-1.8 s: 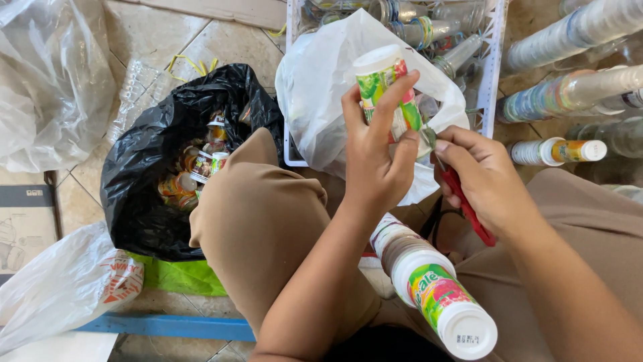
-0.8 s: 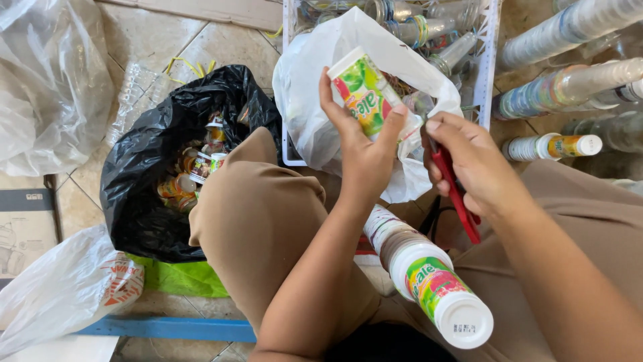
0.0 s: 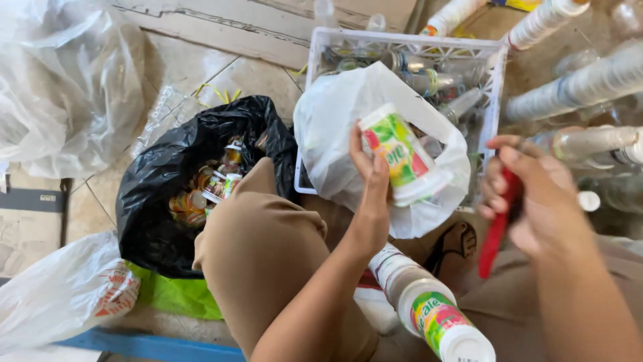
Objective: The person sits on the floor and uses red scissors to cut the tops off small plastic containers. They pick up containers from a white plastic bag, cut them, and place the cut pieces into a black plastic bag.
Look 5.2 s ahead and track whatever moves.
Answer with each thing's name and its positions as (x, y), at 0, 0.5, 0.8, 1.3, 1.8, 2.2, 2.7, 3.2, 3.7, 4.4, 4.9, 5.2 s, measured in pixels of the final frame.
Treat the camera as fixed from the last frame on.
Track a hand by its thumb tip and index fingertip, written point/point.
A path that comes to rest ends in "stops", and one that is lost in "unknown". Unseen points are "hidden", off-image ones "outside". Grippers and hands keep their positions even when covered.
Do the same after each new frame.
red utility knife: (504, 206) (476, 210) (469, 210) (474, 218) (474, 219) (474, 219) (474, 220) (472, 214) (485, 194) (465, 228) (486, 216) (461, 215)
green and pink labeled plastic cup: (400, 154) (423, 253) (421, 256) (416, 257) (416, 260) (417, 260) (414, 259) (413, 252) (389, 155) (380, 145) (370, 143) (367, 144)
left hand: (382, 160)/(357, 125) (404, 200)/(439, 221) (413, 203)/(453, 220) (407, 210)/(451, 233) (408, 212)/(449, 231) (410, 211)/(451, 233) (409, 206)/(459, 233) (408, 201)/(456, 229) (384, 153)/(395, 141) (356, 153)/(370, 125) (357, 156)/(355, 122) (365, 167)/(346, 117)
right hand: (508, 150)/(498, 144) (440, 222)/(426, 194) (432, 219)/(425, 200) (436, 225)/(431, 207) (437, 228)/(430, 208) (437, 228)/(430, 206) (438, 226)/(432, 203) (439, 217)/(431, 198) (488, 143)/(462, 139) (439, 184)/(436, 199) (471, 160)/(465, 164) (445, 178)/(442, 189)

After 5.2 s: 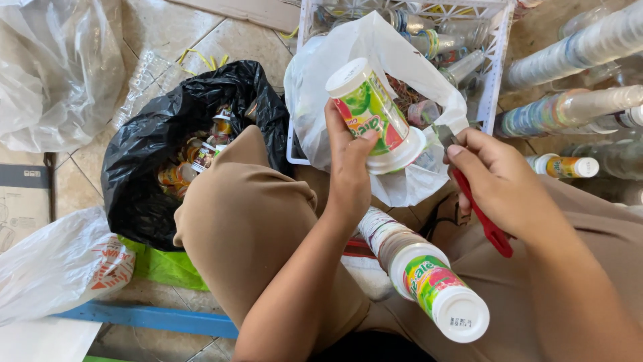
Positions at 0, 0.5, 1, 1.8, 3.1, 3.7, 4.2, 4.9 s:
red utility knife: (469, 193) (461, 201) (456, 199) (460, 189) (452, 118) (463, 166) (465, 170) (464, 197)
green and pink labeled plastic cup: (373, 115) (379, 118) (374, 109) (383, 105) (364, 103) (395, 108) (400, 107) (390, 109)
left hand: (370, 140)/(350, 85) (380, 141)/(354, 85) (374, 123)/(326, 80) (388, 121)/(333, 80) (363, 112)/(324, 96) (407, 127)/(361, 61) (417, 128)/(370, 53) (406, 119)/(348, 51)
right hand: (455, 154)/(450, 165) (443, 161)/(443, 179) (440, 159)/(438, 176) (455, 146)/(445, 168) (438, 111)/(462, 120) (463, 146)/(457, 149) (463, 149)/(456, 160) (450, 148)/(445, 167)

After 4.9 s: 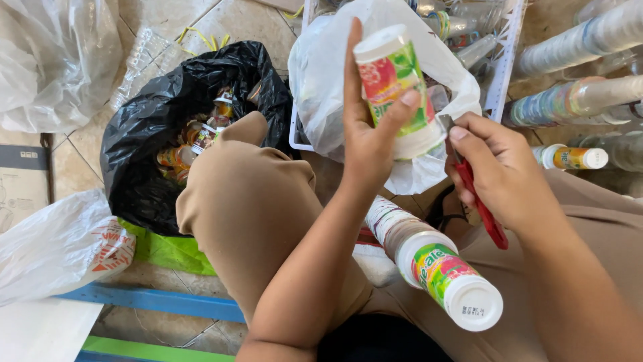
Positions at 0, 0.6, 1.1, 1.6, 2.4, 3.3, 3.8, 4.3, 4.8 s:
red utility knife: (472, 186) (472, 183) (467, 179) (460, 172) (475, 164) (453, 172) (475, 171) (469, 176) (466, 172)
green and pink labeled plastic cup: (398, 93) (395, 90) (389, 89) (381, 85) (397, 82) (377, 93) (386, 85) (381, 85) (388, 89)
left hand: (415, 104)/(354, 29) (420, 101)/(345, 32) (409, 95)/(339, 39) (400, 86)/(326, 45) (416, 98)/(361, 65) (407, 88)/(358, 71) (395, 92)/(356, 69) (398, 88)/(346, 67) (406, 91)/(353, 70)
right hand: (459, 135)/(453, 155) (458, 135)/(445, 146) (454, 135)/(441, 143) (449, 136)/(440, 148) (460, 117)/(450, 130) (439, 131)/(432, 140) (462, 117)/(449, 125) (452, 127)/(443, 139) (456, 126)/(447, 141)

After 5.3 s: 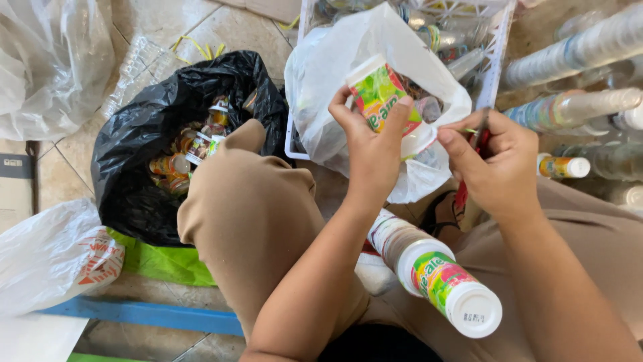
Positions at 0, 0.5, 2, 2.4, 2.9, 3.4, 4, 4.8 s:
red utility knife: (474, 161) (463, 136) (433, 98) (465, 107) (478, 109) (489, 112) (486, 113) (490, 93)
green and pink labeled plastic cup: (388, 105) (380, 115) (457, 263) (467, 253) stops
orange labeled plastic cup: hidden hidden hidden (243, 170) (243, 170) (229, 169) (212, 168) (413, 92)
left hand: (403, 107)/(355, 86) (371, 99)/(356, 103) (471, 283)/(442, 269) (364, 348)/(285, 333) (214, 181)/(199, 177) (258, 139)/(253, 135) (211, 180)/(191, 170) (428, 65)/(386, 27)
right hand: (444, 139)/(449, 136) (421, 141)/(429, 120) (426, 118)/(446, 119) (438, 111)/(442, 103) unknown

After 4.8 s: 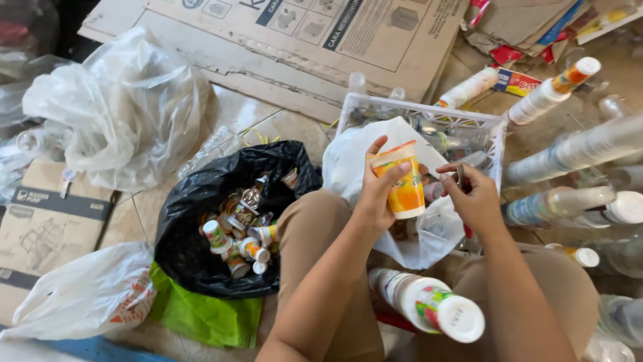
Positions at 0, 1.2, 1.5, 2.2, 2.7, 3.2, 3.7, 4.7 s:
red utility knife: (463, 186) (460, 236) (454, 230) (463, 208) (439, 195) (432, 183) (428, 183) (430, 191)
orange labeled plastic cup: (400, 181) (437, 201) (437, 184) (412, 171) stops
left hand: (406, 165)/(382, 139) (443, 221)/(443, 175) (406, 167)/(406, 157) (396, 160)/(419, 162) (396, 152)/(408, 161) (399, 147)/(415, 163) (403, 151)/(412, 167) (411, 157)/(398, 163)
right hand: (447, 180)/(441, 174) (452, 207)/(457, 194) (451, 198)/(461, 184) (476, 200)/(470, 185) (436, 206)/(444, 187) (429, 200)/(436, 173) (425, 203)/(433, 175) (429, 209)/(434, 179)

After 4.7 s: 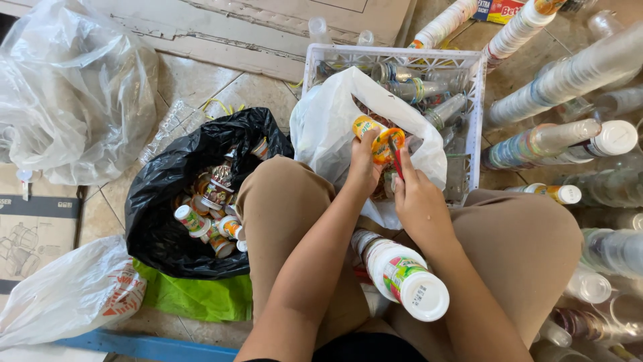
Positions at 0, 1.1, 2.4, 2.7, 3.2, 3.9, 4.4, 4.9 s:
red utility knife: (399, 161) (411, 159) (409, 170) (415, 161) (403, 161) (402, 160) (415, 174) (392, 162)
orange labeled plastic cup: (378, 140) (385, 131) (376, 129) (380, 130) (376, 127) (382, 133) (377, 130) (373, 131)
left hand: (378, 123)/(368, 130) (373, 114)/(387, 123) (371, 115)/(371, 121) (371, 112)/(378, 120) (376, 117)/(373, 119) (380, 116)/(377, 121) (374, 117)/(371, 123) (370, 117)/(365, 125)
right hand: (398, 181)/(401, 147) (407, 170)/(411, 139) (412, 193)/(411, 160) (412, 176)/(411, 143) (403, 180)/(405, 148) (402, 178)/(407, 144) (415, 190)/(414, 156) (394, 178)/(397, 147)

